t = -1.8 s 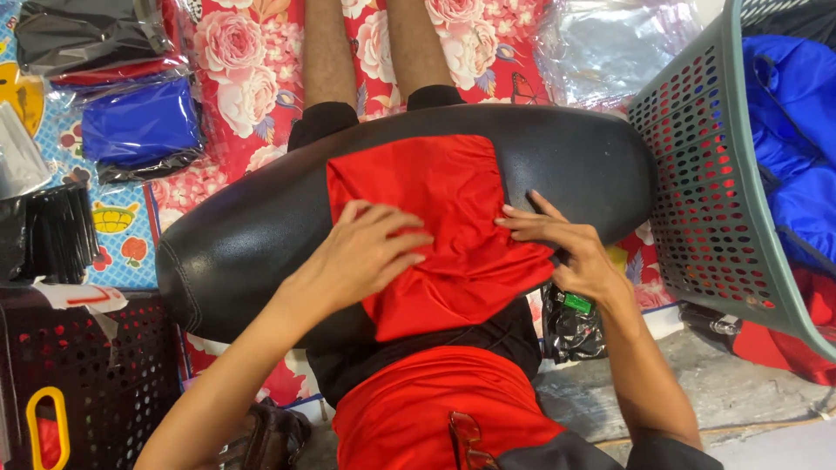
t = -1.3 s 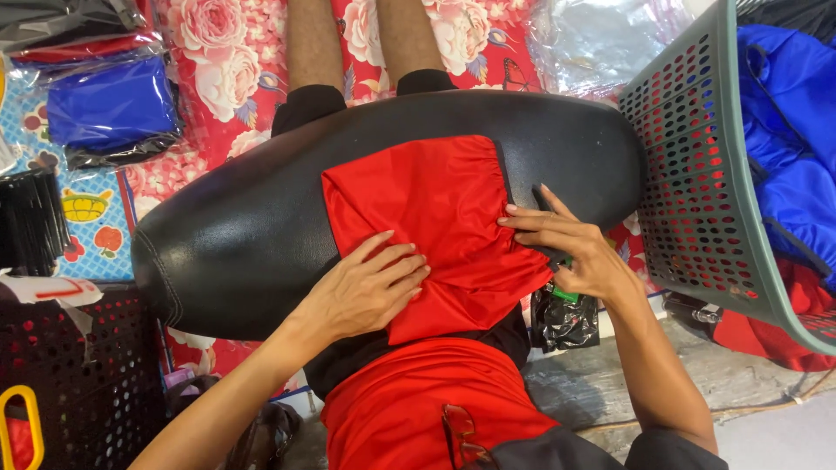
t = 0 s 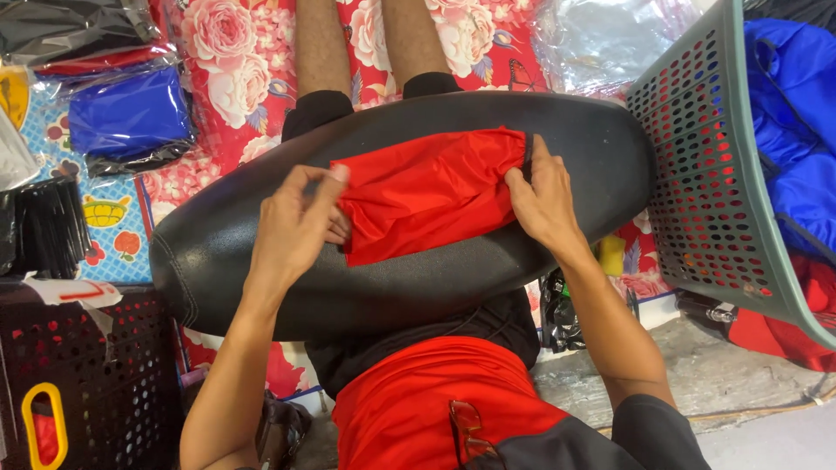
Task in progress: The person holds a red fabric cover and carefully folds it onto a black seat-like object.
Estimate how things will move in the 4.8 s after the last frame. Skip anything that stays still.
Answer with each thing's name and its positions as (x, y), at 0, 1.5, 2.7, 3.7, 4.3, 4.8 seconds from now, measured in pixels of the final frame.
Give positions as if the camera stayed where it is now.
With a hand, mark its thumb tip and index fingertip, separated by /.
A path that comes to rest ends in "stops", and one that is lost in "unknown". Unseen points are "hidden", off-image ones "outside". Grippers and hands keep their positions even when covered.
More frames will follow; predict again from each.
left hand: (340, 173)/(340, 182) (330, 163)/(330, 151) (332, 166)/(332, 145) (351, 157)/(352, 154) (340, 173)/(343, 169) (346, 172)/(345, 171)
right hand: (513, 175)/(527, 145) (526, 141)/(523, 135) (508, 139)/(520, 135) (511, 133)/(515, 141) (504, 153)/(509, 137) (498, 144)/(495, 138)

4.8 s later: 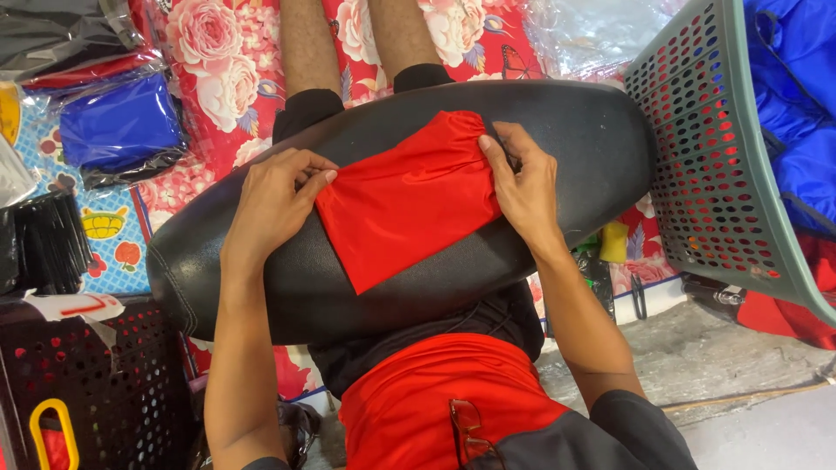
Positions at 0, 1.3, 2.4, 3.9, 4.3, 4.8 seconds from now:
left hand: (333, 175)/(332, 173) (492, 212)/(481, 133) (463, 227)/(430, 136) (459, 226)/(444, 165) (412, 231)/(380, 167) (358, 218)/(330, 174)
right hand: (486, 138)/(483, 131) (513, 143)/(503, 132) (459, 172)/(446, 131) (458, 170)/(438, 133) (461, 170)/(443, 133) (528, 155)/(511, 105)

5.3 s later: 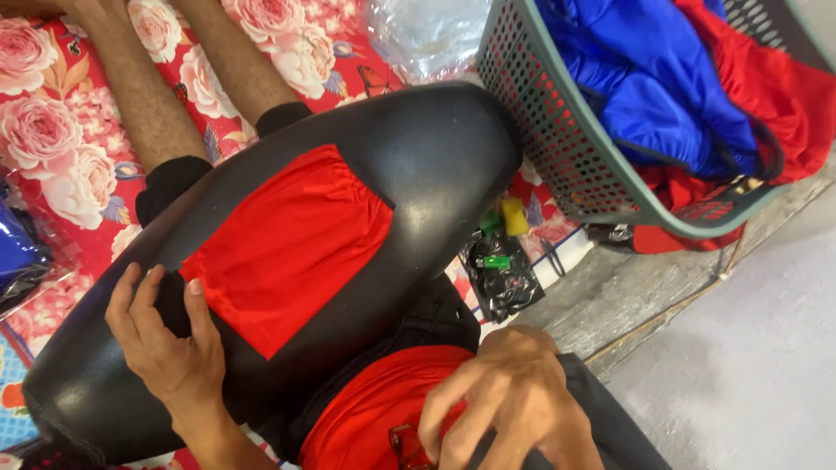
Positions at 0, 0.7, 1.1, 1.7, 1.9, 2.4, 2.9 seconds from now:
right hand: outside (503, 432)/(490, 438) (471, 389)/(461, 410) (504, 425)/(492, 457) (433, 345)/(462, 333) (535, 230)/(546, 210) (506, 186)/(511, 151)

